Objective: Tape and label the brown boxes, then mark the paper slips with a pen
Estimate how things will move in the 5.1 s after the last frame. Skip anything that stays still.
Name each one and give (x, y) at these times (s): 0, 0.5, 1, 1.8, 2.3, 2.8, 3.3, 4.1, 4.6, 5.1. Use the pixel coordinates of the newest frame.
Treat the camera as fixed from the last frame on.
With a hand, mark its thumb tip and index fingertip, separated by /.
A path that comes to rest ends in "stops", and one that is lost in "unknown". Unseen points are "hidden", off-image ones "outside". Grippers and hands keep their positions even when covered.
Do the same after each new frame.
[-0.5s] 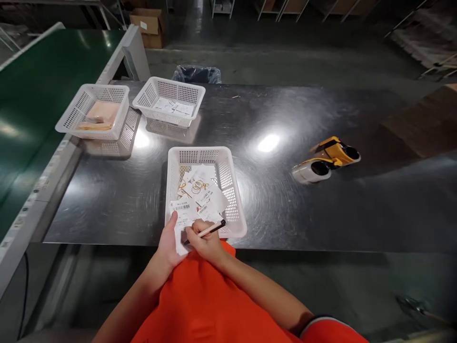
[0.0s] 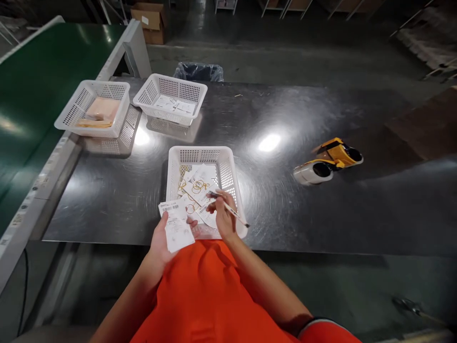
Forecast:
white pen with black ends: (232, 212) (216, 215) (211, 220) (207, 223) (209, 230) (204, 233) (206, 232) (205, 231) (220, 224) (217, 198)
white paper slip: (208, 212) (208, 210) (192, 221) (184, 222) (182, 225) (183, 225) (183, 225) (182, 224) (183, 225) (178, 227)
left hand: (171, 212)/(187, 211) (165, 214)/(180, 213) (174, 209)/(193, 207) (183, 216)/(192, 212) (179, 215)/(193, 213) (182, 216)/(196, 213) (182, 216)/(195, 213) (183, 216)/(195, 213) (180, 214)/(193, 213) (176, 218)/(187, 215)
right hand: (213, 200)/(209, 202) (217, 216)/(214, 214) (203, 220)/(212, 217) (197, 218)/(197, 217) (187, 227)/(199, 236) (187, 227)/(200, 239) (188, 228)/(202, 239) (188, 227)/(201, 237) (203, 212)/(206, 221) (217, 205)/(215, 196)

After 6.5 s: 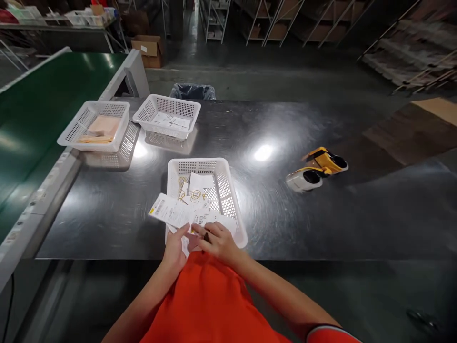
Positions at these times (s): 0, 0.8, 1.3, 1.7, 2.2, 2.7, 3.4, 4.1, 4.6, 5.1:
white pen with black ends: (204, 237) (225, 249) (202, 211) (194, 218) (218, 221) (209, 227) (206, 227) (206, 228) (207, 228) (210, 227)
stack of paper slips: (184, 242) (168, 228) (190, 249) (189, 252) (186, 244) (187, 244) (187, 246) (187, 247) (187, 246) (177, 241)
white paper slip: (177, 229) (168, 228) hidden hidden hidden hidden hidden hidden hidden hidden
paper slip with yellow mark: (174, 212) (202, 225) (190, 238) (188, 241) (185, 240) (186, 242) (187, 244) (187, 245) (187, 245) (177, 241)
left hand: (192, 226)/(184, 212) (179, 224)/(182, 222) (184, 223)/(201, 224) (190, 230)/(197, 228) (183, 225)/(193, 227) (186, 228)/(194, 226) (185, 229)/(195, 226) (185, 229)/(196, 227) (186, 229)/(195, 226) (174, 229)/(188, 230)
right hand: (199, 237)/(198, 244) (208, 235)/(215, 244) (194, 208)/(197, 208) (189, 216)/(188, 216) (203, 212)/(190, 211) (189, 219)/(200, 232) stops

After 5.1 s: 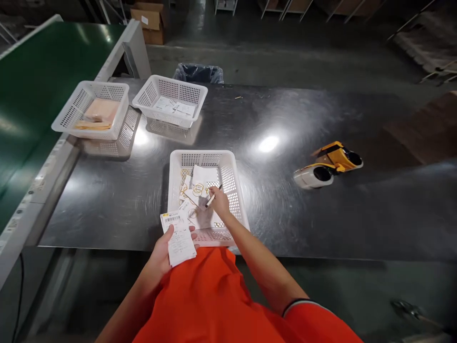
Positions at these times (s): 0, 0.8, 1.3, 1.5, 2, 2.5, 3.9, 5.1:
white pen with black ends: (214, 226) (219, 224) (222, 235) (219, 254) (211, 254) (211, 249) (211, 247) (230, 204)
stack of paper slips: (179, 237) (179, 233) (183, 245) (186, 249) (186, 242) (185, 242) (185, 240) (181, 231)
paper slip with yellow mark: (179, 237) (179, 228) hidden hidden hidden hidden hidden hidden
white paper slip: hidden (202, 241) (187, 246) (187, 247) (187, 241) (185, 241) (186, 239) (181, 231)
left hand: (176, 225)/(190, 226) (183, 217)/(199, 217) (184, 228)/(198, 226) (187, 234)/(199, 231) (187, 226)/(202, 226) (186, 227)/(200, 225) (187, 226)/(199, 225) (181, 217)/(194, 217)

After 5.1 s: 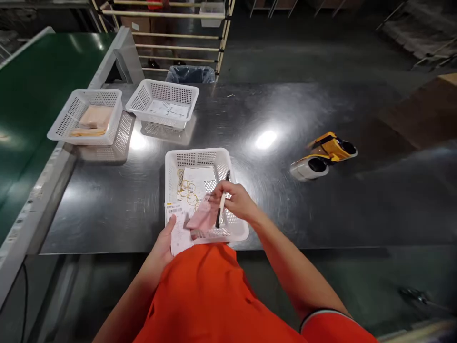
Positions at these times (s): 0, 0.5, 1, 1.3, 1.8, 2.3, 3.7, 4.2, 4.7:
white pen with black ends: (223, 199) (191, 216) (224, 224) (203, 232) (202, 242) (201, 240) (203, 239) (212, 211) (214, 214)
stack of paper slips: (178, 230) (187, 250) (183, 241) (181, 235) (180, 236) (181, 236) (180, 237) (172, 234) (174, 236)
white paper slip: (204, 214) (190, 244) (184, 238) (181, 234) (180, 235) (181, 235) (181, 236) (173, 234) (174, 236)
left hand: (178, 216)/(190, 216) (186, 226)/(201, 232) unknown
right hand: (211, 197)/(218, 199) (185, 215)/(184, 216) (198, 217)/(185, 212) (187, 234)/(188, 246) (181, 240)/(196, 251) (182, 238)/(198, 248) (184, 237)/(198, 248) (214, 213)/(211, 207) (216, 215)/(213, 210)

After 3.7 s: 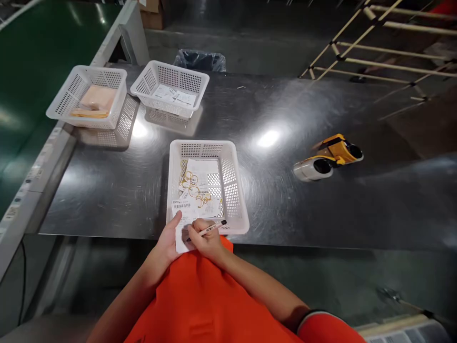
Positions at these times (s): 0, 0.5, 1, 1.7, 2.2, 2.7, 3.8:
white pen with black ends: (208, 230) (214, 204) (215, 206) (215, 207) (239, 197) (221, 219) (206, 221)
stack of paper slips: (183, 226) (174, 223) (176, 225) (177, 226) (179, 225) (165, 207) (184, 209)
white paper slip: (183, 225) (174, 223) (176, 225) (177, 226) (179, 225) (165, 207) hidden
paper slip with yellow mark: (207, 208) (207, 208) (207, 208) (203, 207) (226, 195) (195, 207) (183, 210)
left hand: (185, 211)/(199, 212) (171, 211)/(183, 212) (173, 212)/(185, 214) (173, 214)/(184, 214) (176, 212)/(187, 213) (171, 203)/(179, 200) (179, 199)/(198, 196)
right hand: (188, 226)/(202, 238) (215, 206)/(213, 199) (217, 208)/(214, 202) (215, 208)/(213, 205) (239, 197)/(236, 197) (211, 214)/(223, 214) (196, 217)/(206, 216)

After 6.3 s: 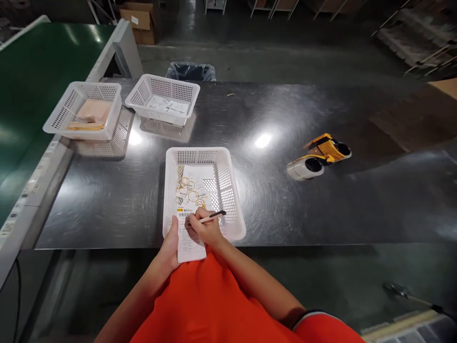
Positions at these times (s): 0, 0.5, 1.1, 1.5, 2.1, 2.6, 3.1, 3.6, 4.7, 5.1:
white pen with black ends: (207, 218) (206, 219) (222, 212) (203, 211) (216, 216) (200, 226) (211, 222) (207, 232) stops
stack of paper slips: (189, 237) (189, 239) (186, 235) (168, 232) (177, 228) (179, 226) (182, 228) stops
paper slip with yellow mark: (189, 234) (189, 236) (186, 234) (168, 232) (177, 228) hidden hidden hidden hidden hidden
white paper slip: hidden hidden hidden (190, 210) (196, 214) (182, 224) (183, 227) stops
left hand: (179, 215)/(193, 215) (180, 216)/(194, 215) (174, 215)/(195, 217) (168, 223)/(178, 223) (181, 212)/(188, 211) (180, 215)/(188, 213) (183, 214)/(195, 213) stops
right hand: (190, 215)/(201, 225) (191, 217)/(200, 226) (205, 202)/(206, 210) (202, 211)/(202, 205) (206, 213)/(215, 214) (201, 221)/(204, 221) (201, 216)/(196, 228) (187, 225)/(198, 238) (187, 225)/(199, 235) (188, 225)/(200, 235)

